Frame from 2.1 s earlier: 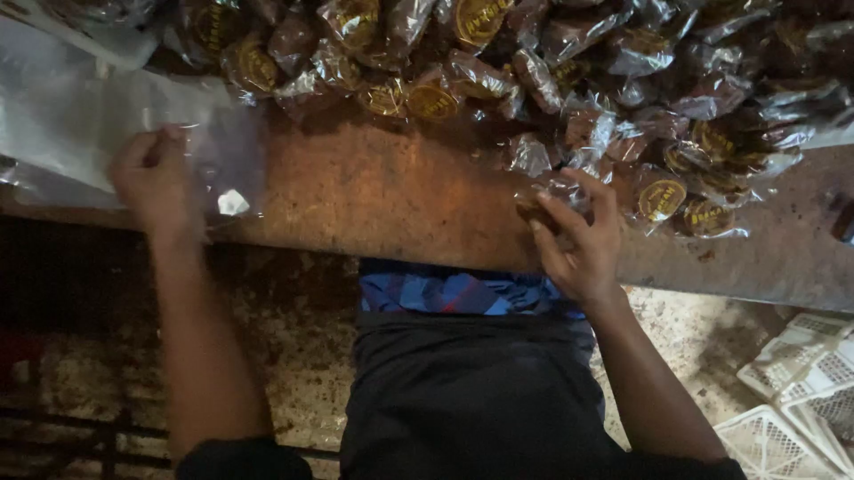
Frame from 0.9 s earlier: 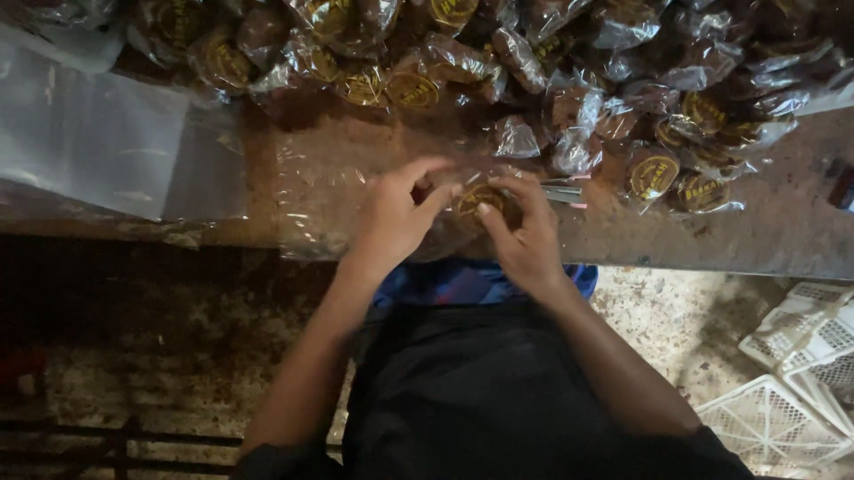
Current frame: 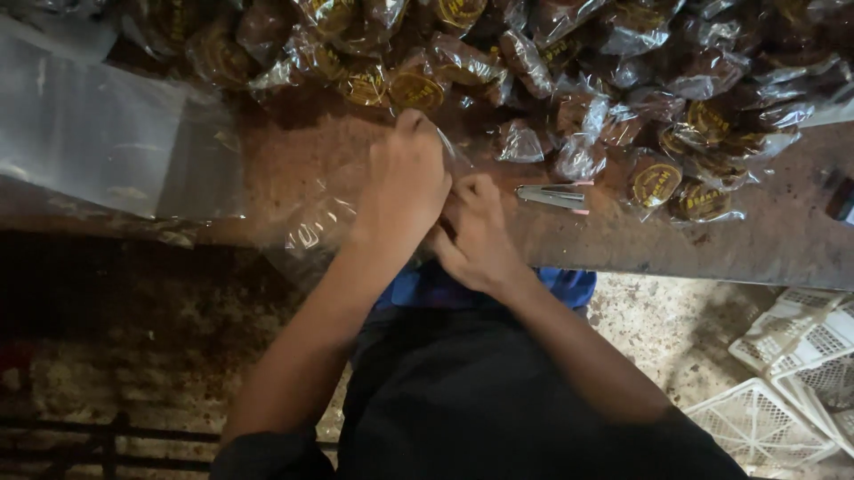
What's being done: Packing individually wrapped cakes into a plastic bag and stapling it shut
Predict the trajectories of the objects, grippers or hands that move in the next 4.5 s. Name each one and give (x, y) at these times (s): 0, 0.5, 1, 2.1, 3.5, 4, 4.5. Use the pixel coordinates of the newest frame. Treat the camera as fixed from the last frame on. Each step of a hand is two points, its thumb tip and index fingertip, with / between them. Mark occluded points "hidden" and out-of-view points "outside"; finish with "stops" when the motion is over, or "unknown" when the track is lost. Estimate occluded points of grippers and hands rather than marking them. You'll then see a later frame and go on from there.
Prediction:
clear plastic bag: (363, 216) (397, 200) (397, 200) (387, 211) (349, 151) (373, 170) (386, 172)
wrapped brown cake with gold label: (458, 210) (437, 214) (437, 214) (437, 214) hidden (394, 198) (397, 194)
wrapped brown cake with gold label: hidden hidden hidden (544, 178) hidden (385, 147) (398, 145)
left hand: (431, 172)/(426, 147) (485, 44)/(497, 36) outside (444, 162)/(434, 156) (410, 101)/(421, 96) (382, 180)/(348, 131) (403, 184)/(372, 133)
right hand: (432, 223)/(429, 215) (575, 61)/(575, 56) (568, 78)/(584, 29) (522, 198)/(572, 143) (426, 178)/(412, 160) (424, 204)/(400, 169) (418, 221)/(421, 169)

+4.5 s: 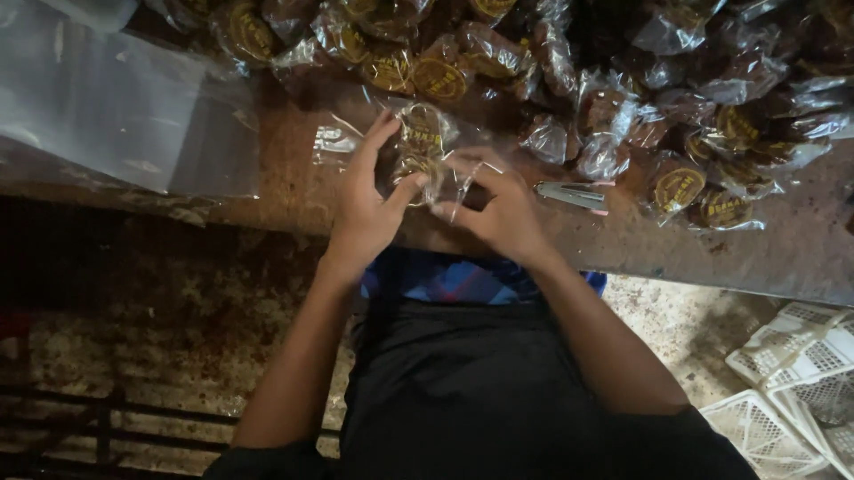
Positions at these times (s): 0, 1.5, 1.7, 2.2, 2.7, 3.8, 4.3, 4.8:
clear plastic bag: (407, 160) (433, 169) (425, 167) (400, 164) (344, 169) (344, 130) stops
wrapped brown cake with gold label: (416, 184) (441, 194) (443, 188) hidden hidden (373, 164) stops
wrapped brown cake with gold label: (422, 133) (440, 140) (444, 137) hidden hidden (378, 116) stops
left hand: (424, 174)/(396, 119) (423, 172)/(405, 125) (432, 167)/(424, 112) (462, 159)/(465, 106) (403, 158)/(400, 110) (468, 121)/(471, 92) (465, 102)/(471, 76) (496, 130)/(497, 92)
right hand: (437, 212)/(443, 160) (431, 219)/(469, 163) (433, 220)/(481, 142) (580, 147)/(563, 111) outside unknown

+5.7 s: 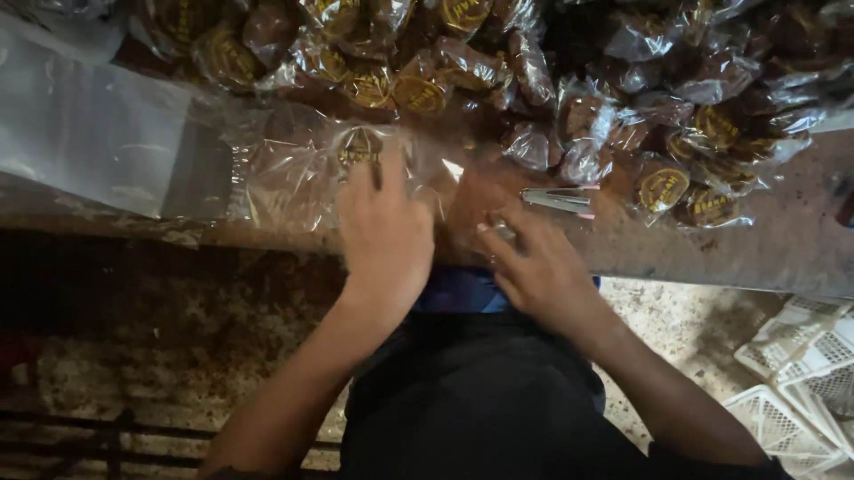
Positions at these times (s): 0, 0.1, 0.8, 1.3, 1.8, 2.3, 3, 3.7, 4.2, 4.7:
clear plastic bag: (334, 173) (339, 180) (354, 175) (413, 207) (429, 202) (417, 191) stops
wrapped brown cake with gold label: (356, 196) (356, 198) (356, 203) (337, 195) hidden hidden hidden (330, 199) stops
wrapped brown cake with gold label: (358, 149) (359, 152) (376, 151) (365, 154) hidden hidden hidden (344, 153) stops
wrapped brown cake with gold label: (503, 233) (502, 243) (414, 193) (396, 190) (420, 205) (400, 187) (393, 191) stops
wrapped brown cake with gold label: (419, 92) (419, 92) (419, 92) (419, 92) (419, 92) (419, 92) (411, 98) (560, 90) (710, 82) (581, 151)
left hand: (419, 197)/(419, 188) (403, 207)/(406, 180) (447, 244)/(462, 173) (536, 294)/(559, 247) (410, 186)/(387, 125) (410, 187)/(378, 125) (335, 66)/(313, 65) (462, 101)/(465, 120) outside (402, 94)/(373, 68)
right hand: (489, 265)/(484, 226) (496, 273)/(508, 216) (450, 214)/(447, 191) (429, 193)/(420, 160) (438, 208)/(439, 166) (430, 200)/(431, 191) (410, 105)/(389, 45) (508, 188)/(514, 156) (689, 113)/(767, 68) (584, 177)/(596, 144)

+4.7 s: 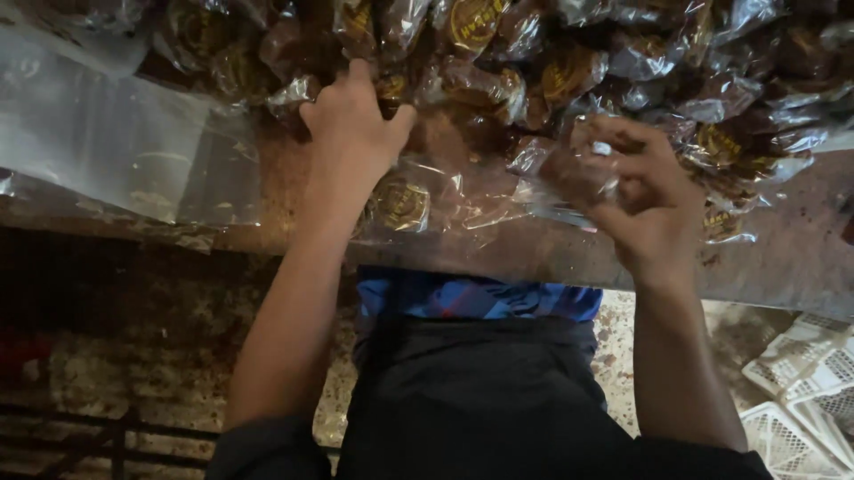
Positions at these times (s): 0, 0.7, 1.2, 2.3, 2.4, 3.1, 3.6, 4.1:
clear plastic bag: (427, 203) (427, 203) (418, 211) (395, 204) (393, 203) (407, 222) (412, 205) (375, 198)
wrapped brown cake with gold label: (337, 210) (337, 210) (337, 210) (337, 210) (337, 210) (337, 213) (333, 214) (291, 203)
wrapped brown cake with gold label: (352, 165) (352, 165) (352, 165) (352, 165) (352, 165) (358, 169) (341, 164) (303, 155)
wrapped brown cake with gold label: (399, 203) (399, 203) (399, 203) (399, 203) (399, 203) (394, 212) (381, 181) hidden
wrapped brown cake with gold label: (583, 167) (622, 176) (622, 263) (507, 224) (490, 230) (439, 261) hidden hidden
wrapped brown cake with gold label: (388, 91) (471, 121) (420, 115) stops
left hand: (409, 111)/(381, 85) (502, 187)/(501, 145) (532, 253)/(526, 255) (460, 276)/(470, 207) (456, 282)/(463, 204) (494, 303)/(513, 238) (426, 237)/(436, 202) (393, 207)/(359, 151)
right hand: (583, 195)/(595, 164) (619, 190)/(640, 173) (586, 274)/(604, 282) (504, 240)/(504, 210) (493, 248)/(496, 215) (470, 280)/(467, 241) (428, 248)/(422, 209) (405, 247)/(391, 220)

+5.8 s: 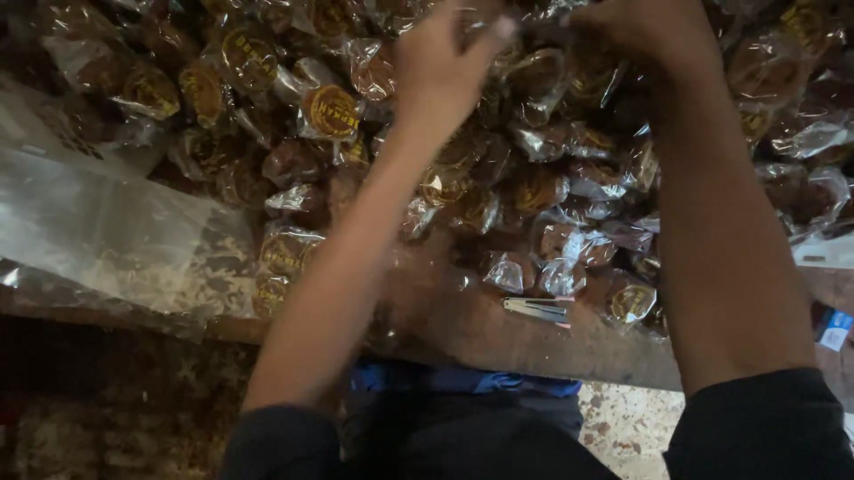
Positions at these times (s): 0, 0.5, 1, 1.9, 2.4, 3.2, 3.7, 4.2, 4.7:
clear plastic bag: (360, 273) (360, 273) (360, 273) (360, 273) (360, 273) (360, 273) (350, 276) (343, 276) (388, 272)
wrapped brown cake with gold label: (274, 296) (274, 296) (274, 296) (274, 296) (274, 296) (274, 296) (274, 296) (274, 296) (310, 304)
wrapped brown cake with gold label: (283, 253) (283, 253) (283, 253) (283, 253) (283, 253) (283, 253) (283, 253) (283, 253) (313, 261)
wrapped brown cake with gold label: hidden (328, 258) (328, 258) (328, 258) (328, 258) (328, 258) (328, 258) (328, 258) (361, 257)
wrapped brown cake with gold label: hidden hidden (346, 306) (346, 306) (346, 306) (346, 306) (346, 306) (346, 306) (381, 302)
wrapped brown cake with gold label: (478, 27) (399, 198) (418, 222) (493, 308) (497, 310) (531, 306) (518, 313) (434, 340) (440, 286)
left hand: (506, 29)/(487, 11) (412, 183)/(403, 156) (433, 224)/(418, 193) (480, 294)/(465, 252) (465, 285)/(496, 255) (507, 312)/(494, 302) (424, 338)/(421, 355) (395, 372)/(414, 285) (481, 376)/(491, 294)

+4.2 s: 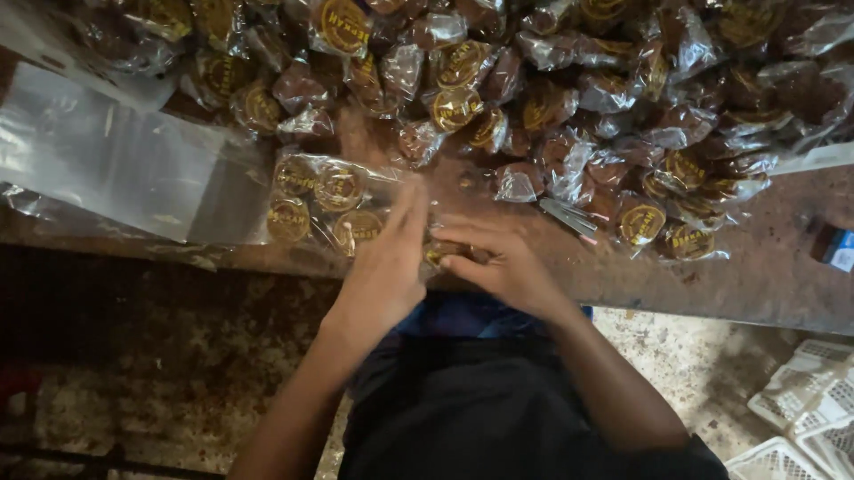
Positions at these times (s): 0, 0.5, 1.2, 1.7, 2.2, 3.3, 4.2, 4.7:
clear plastic bag: (354, 209) (397, 209) (408, 214) (409, 217) (410, 213) (437, 231) (440, 227) (440, 224)
wrapped brown cake with gold label: (287, 219) (323, 228) hidden hidden (335, 224) (380, 251) (377, 247) (374, 247)
wrapped brown cake with gold label: (296, 176) (325, 185) hidden hidden (345, 181) (383, 208) stops
wrapped brown cake with gold label: (338, 188) (371, 188) hidden hidden (378, 190) hidden hidden hidden
wrapped brown cake with gold label: (358, 232) (391, 230) (417, 237) (417, 237) (416, 238) hidden (468, 243) hidden
wrapped brown cake with gold label: (444, 253) (450, 209) (443, 190) (436, 193) hidden hidden (463, 200) hidden
left hand: (408, 279)/(425, 190) (492, 283)/(501, 204) (408, 174)/(388, 183) (455, 184)/(456, 190) (473, 182)/(479, 185) (501, 277)/(492, 197) (485, 266)/(473, 192) (487, 262)/(475, 190)
right hand: (439, 268)/(432, 235) (472, 202)/(463, 206) (443, 215)/(473, 192) (448, 210)/(452, 191) (448, 224)/(450, 213) (499, 213)/(506, 206) (501, 214)/(501, 210) (493, 237)/(497, 242)

